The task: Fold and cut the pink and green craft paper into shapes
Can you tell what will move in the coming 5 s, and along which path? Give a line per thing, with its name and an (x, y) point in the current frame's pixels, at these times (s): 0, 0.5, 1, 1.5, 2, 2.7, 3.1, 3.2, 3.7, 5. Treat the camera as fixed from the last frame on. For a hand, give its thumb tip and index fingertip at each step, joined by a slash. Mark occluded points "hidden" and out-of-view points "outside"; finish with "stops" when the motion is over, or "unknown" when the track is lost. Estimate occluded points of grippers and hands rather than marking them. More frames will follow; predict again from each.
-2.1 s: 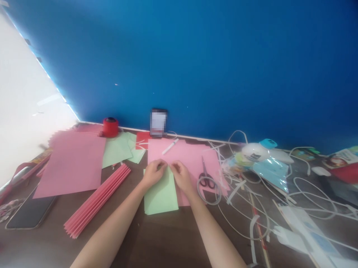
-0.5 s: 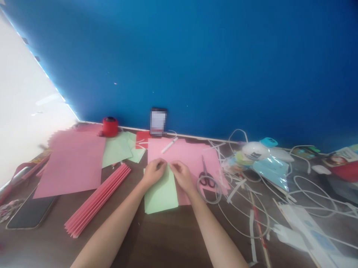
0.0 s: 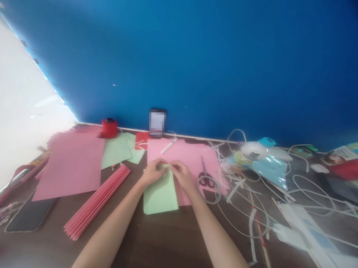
light green paper sheets: (161, 193) (161, 193) (161, 193) (162, 192) (163, 191) (162, 162) (167, 157) (168, 161) (167, 177) (162, 191)
left hand: (167, 168)/(168, 165) (167, 167)/(167, 165) (167, 166)/(167, 165) (167, 166)/(167, 164) (164, 163)/(165, 160) (152, 157)/(154, 156) (149, 155)/(156, 155) (150, 156)/(158, 156) (163, 165)/(161, 153) (168, 167)/(170, 169)
right hand: (170, 165)/(169, 166) (170, 165)/(169, 166) (171, 164)/(169, 166) (170, 165)/(169, 166) (170, 165)/(169, 165) (180, 164)/(175, 158) (179, 162)/(177, 161) (180, 161)/(179, 160) (179, 161)/(177, 161) (172, 164)/(170, 166)

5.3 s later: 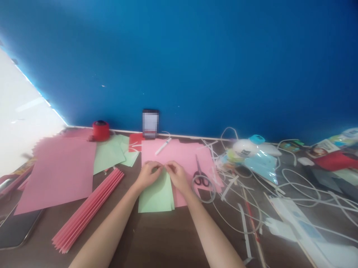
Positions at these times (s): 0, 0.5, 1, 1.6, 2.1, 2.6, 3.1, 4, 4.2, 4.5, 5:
light green paper sheets: (157, 194) (157, 194) (158, 194) (159, 193) (161, 188) (165, 177) (164, 179) (163, 174) stops
left hand: (161, 168)/(164, 170) (162, 167)/(164, 170) (163, 168)/(164, 171) (163, 166)/(164, 169) (159, 163)/(161, 162) (158, 162)/(159, 156) (159, 163)/(160, 160) (155, 160)/(156, 157) stops
right hand: (166, 165)/(165, 167) (166, 166)/(165, 167) (166, 165)/(165, 168) (166, 164)/(165, 165) (167, 164)/(167, 164) (176, 160)/(175, 160) (176, 160)/(175, 160) (173, 161)/(172, 160) stops

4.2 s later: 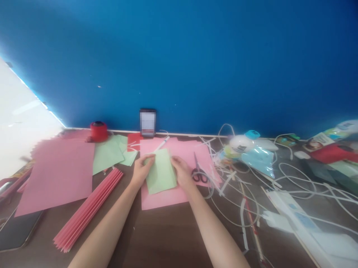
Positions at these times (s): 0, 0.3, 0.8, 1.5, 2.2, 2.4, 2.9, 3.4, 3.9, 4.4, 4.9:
light green paper sheets: (162, 172) (161, 172) (160, 170) (160, 169) (160, 162) (160, 161) (157, 157) stops
right hand: (170, 159)/(171, 160) (170, 159)/(170, 160) (170, 159)/(170, 160) (171, 158)/(169, 159) (174, 158)/(174, 158) (175, 156)/(175, 158) (174, 157)/(172, 157) (173, 158)/(171, 157) (175, 157)/(173, 158) (173, 158)/(172, 157) (178, 155)/(177, 157)

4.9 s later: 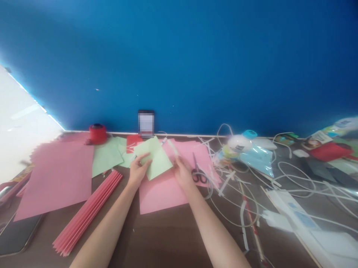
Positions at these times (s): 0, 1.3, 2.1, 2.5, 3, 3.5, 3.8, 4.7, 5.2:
light green paper sheets: (154, 158) (156, 183) (159, 192) (160, 196) (162, 197) (163, 196) (164, 194) (163, 181) (164, 178)
left hand: (151, 160)/(149, 153) (154, 163)/(153, 152) (159, 167)/(160, 163) (161, 168)/(163, 170) (160, 168)/(162, 171) (159, 168)/(162, 170) (160, 167)/(161, 169) (156, 164)/(154, 153) (160, 166)/(161, 161)
right hand: (177, 156)/(176, 158) (169, 161)/(168, 158) (165, 165)/(164, 166) (163, 166)/(162, 168) (164, 165)/(163, 168) (164, 165)/(164, 168) (164, 165)/(163, 166) (169, 161)/(169, 163) (171, 159)/(170, 161)

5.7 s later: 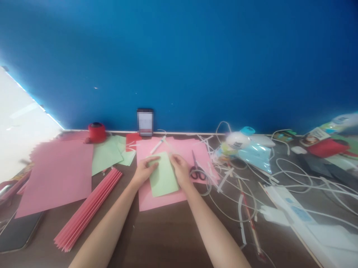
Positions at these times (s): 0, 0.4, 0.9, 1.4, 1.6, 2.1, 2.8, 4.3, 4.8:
light green paper sheets: (163, 175) (162, 174) (162, 174) (161, 173) (162, 173) (163, 174) (162, 173) (158, 162) (156, 160)

